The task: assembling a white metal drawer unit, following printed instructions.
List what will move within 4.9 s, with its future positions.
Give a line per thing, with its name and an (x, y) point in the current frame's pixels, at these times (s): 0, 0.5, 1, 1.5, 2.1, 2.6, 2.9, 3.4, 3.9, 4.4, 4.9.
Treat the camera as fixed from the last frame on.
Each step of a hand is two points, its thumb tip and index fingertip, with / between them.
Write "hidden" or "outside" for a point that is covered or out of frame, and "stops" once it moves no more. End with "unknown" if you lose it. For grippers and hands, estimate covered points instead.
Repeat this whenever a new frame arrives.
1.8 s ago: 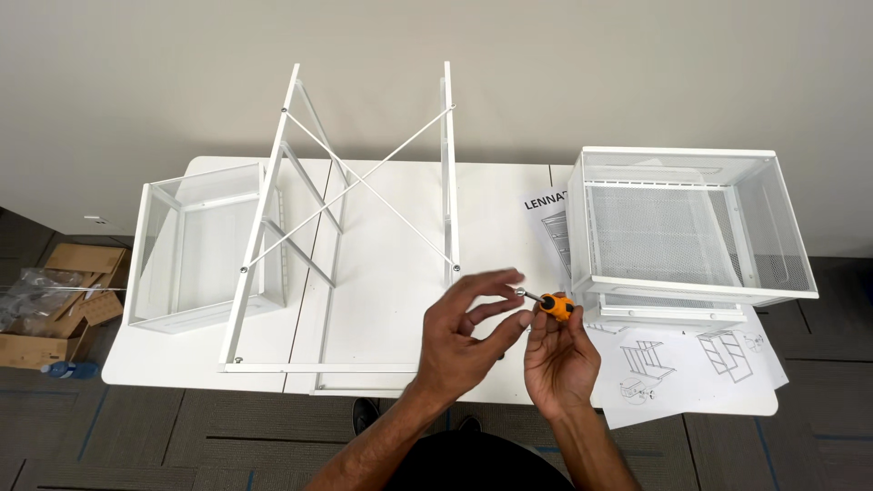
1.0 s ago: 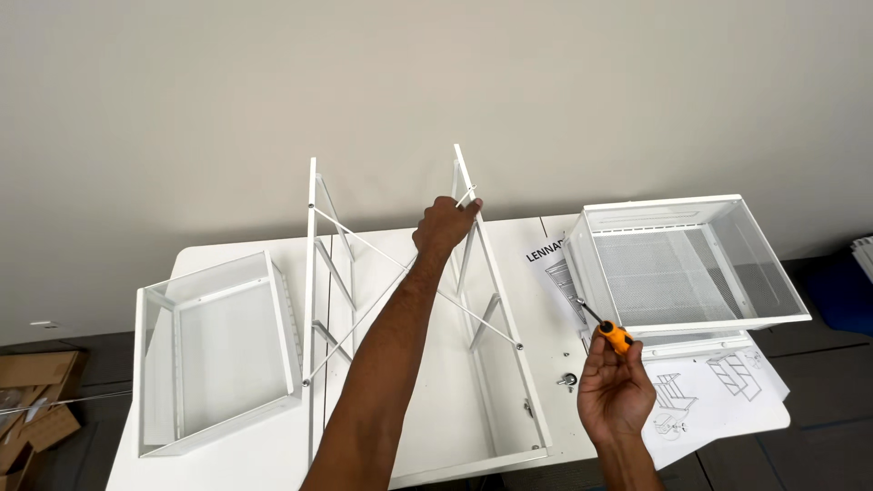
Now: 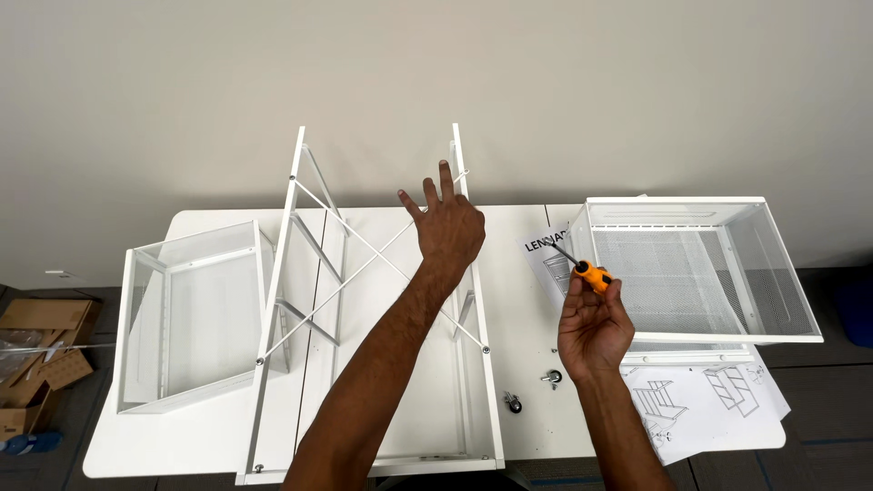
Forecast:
orange-handled screwdriver: (584, 270) (572, 263) (568, 160) (536, 128) (515, 120) (511, 123) (505, 126) (501, 127) (505, 128) (517, 130) (497, 132)
white metal drawer unit frame: (378, 307) (379, 307) (385, 292) (384, 257) (380, 257) (378, 254) (380, 253) (378, 252) (378, 253) (381, 258) (381, 262)
small metal screw: (548, 241) (538, 238) (495, 161) (485, 149) (470, 145) (469, 149) (472, 157) (474, 162) stops
left hand: (468, 217)/(453, 214) (477, 227)/(458, 212) (471, 198)/(453, 185) (487, 190)/(456, 182) (485, 225)/(456, 203) (472, 241)/(462, 230) (471, 241)/(463, 229) (471, 241)/(463, 229) (469, 241)/(465, 244) (471, 243)/(468, 234) (472, 244)/(471, 238)
right hand: (620, 283)/(601, 273) (606, 274)/(589, 266) (608, 153)/(605, 150) (551, 105)/(558, 104) (526, 101)/(530, 103) (522, 105)/(525, 106) (515, 107)/(518, 108) (506, 110)/(510, 109) (516, 105)/(516, 108) (532, 101)/(533, 112) (501, 113)/(503, 111)

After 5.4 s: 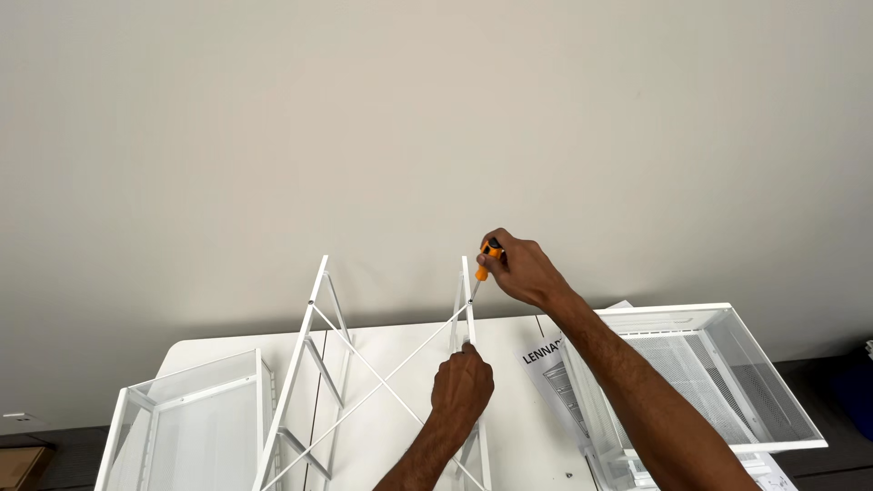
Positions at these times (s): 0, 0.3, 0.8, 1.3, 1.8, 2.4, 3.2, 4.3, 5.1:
left hand: (470, 369)/(465, 351) (470, 367)/(470, 365) (469, 371)/(469, 365) (472, 368)/(469, 372) (473, 370)/(469, 372) (473, 372)/(468, 375) (476, 362)/(467, 355) stops
right hand: (484, 257)/(486, 254) (473, 254)/(478, 253) (486, 256)/(489, 251) (457, 247)/(496, 255) (481, 253)/(459, 243) (463, 244)/(505, 263) (464, 247)/(504, 258) (465, 245)/(485, 254) (466, 248)/(480, 252)

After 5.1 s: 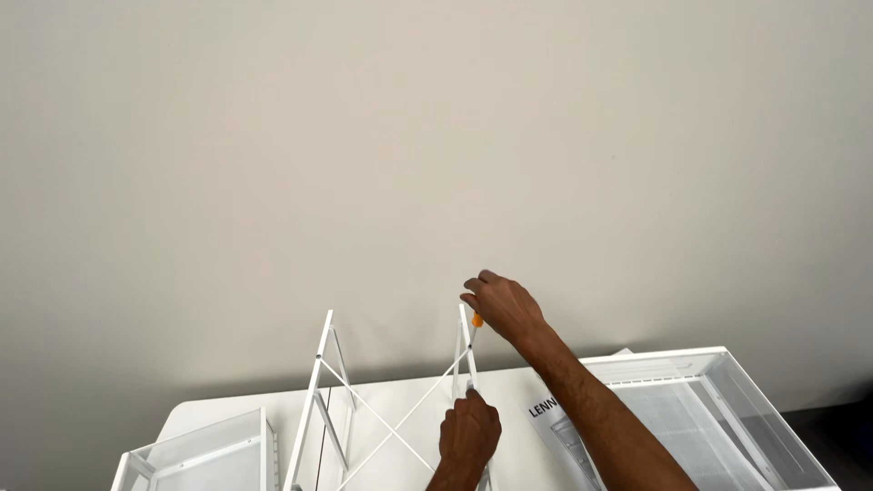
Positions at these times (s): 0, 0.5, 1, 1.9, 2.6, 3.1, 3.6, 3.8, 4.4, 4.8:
right hand: (467, 296)/(481, 300) (459, 300)/(500, 308) (477, 297)/(472, 297) (469, 300)/(461, 297) (493, 299)/(475, 290) (450, 303)/(490, 302) (481, 301)/(466, 293) (472, 302)/(480, 304) (469, 303)/(485, 305) (468, 301)/(475, 303)

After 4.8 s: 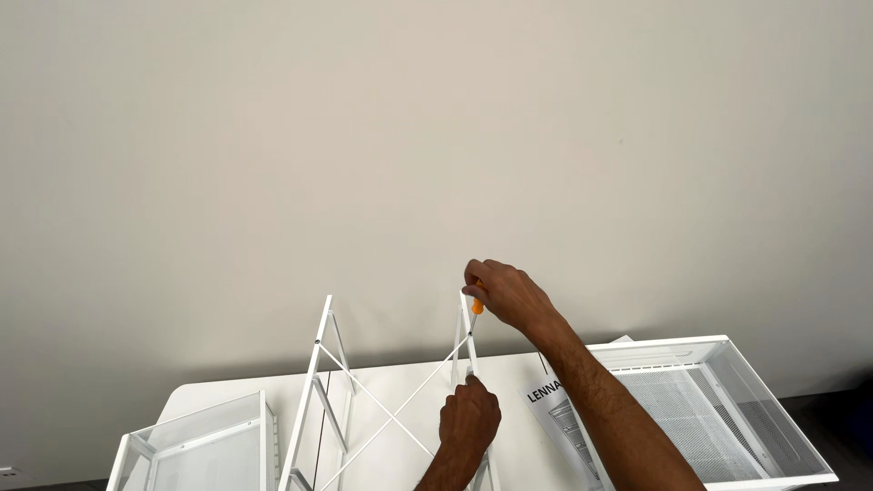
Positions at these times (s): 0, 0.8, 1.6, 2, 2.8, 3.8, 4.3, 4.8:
right hand: (470, 287)/(477, 289) (477, 281)/(488, 291) (472, 284)/(489, 292) (486, 288)/(463, 286) (489, 301)/(467, 302) (458, 285)/(465, 283) (477, 291)/(462, 288) (466, 298)/(464, 281)

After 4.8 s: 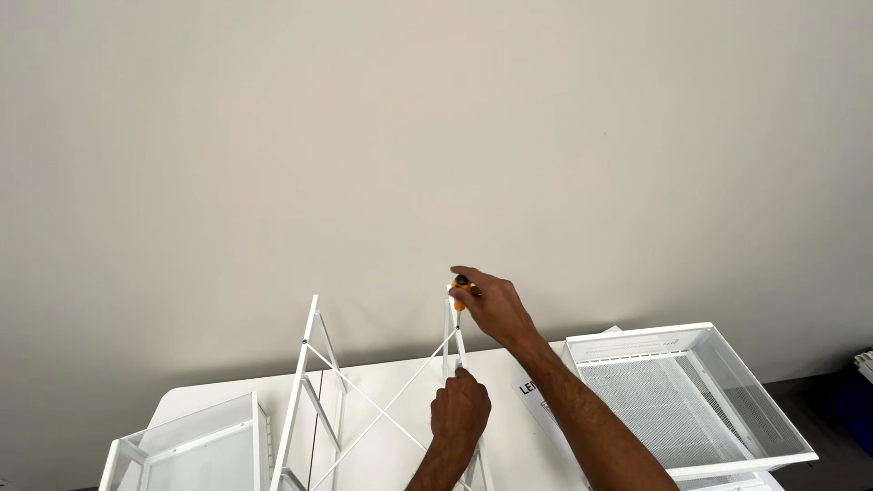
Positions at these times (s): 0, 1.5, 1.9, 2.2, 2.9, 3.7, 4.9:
orange-handled screwdriver: (460, 301) outside outside outside stops
white metal drawer unit frame: (383, 416) (392, 460) (392, 460) (374, 454) (375, 460) outside (392, 454)
left hand: (467, 390)/(462, 383) (374, 448)/(365, 425) (292, 456)/(268, 424) (278, 457)/(283, 448) (263, 490)/(265, 459) outside outside
right hand: (455, 291)/(452, 274) outside (520, 486)/outside (485, 432)/(462, 438) (502, 455)/(487, 465) outside outside

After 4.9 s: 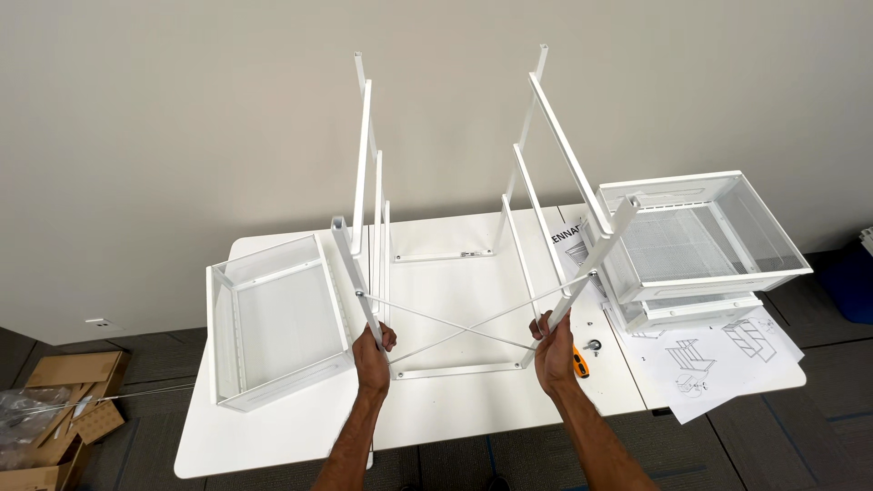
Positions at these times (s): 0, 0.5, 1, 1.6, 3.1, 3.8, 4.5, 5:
white metal drawer unit frame: (457, 252) (460, 252) (464, 245) (472, 240) (470, 236) (475, 235) (475, 232) (480, 228)
left hand: (368, 320)/(386, 343) (379, 326)/(390, 347) (400, 347)/(419, 364) (412, 345)/(420, 347) (373, 311)/(367, 300) (392, 318)/(375, 300) (382, 319)/(371, 301) (408, 331)/(400, 315)
right hand: (575, 308)/(551, 328) (565, 305)/(552, 325) (567, 294)/(557, 306) (576, 277)/(578, 273) (544, 319)/(544, 314) (548, 314)/(557, 300) (546, 314)/(555, 306) (564, 301)/(577, 287)

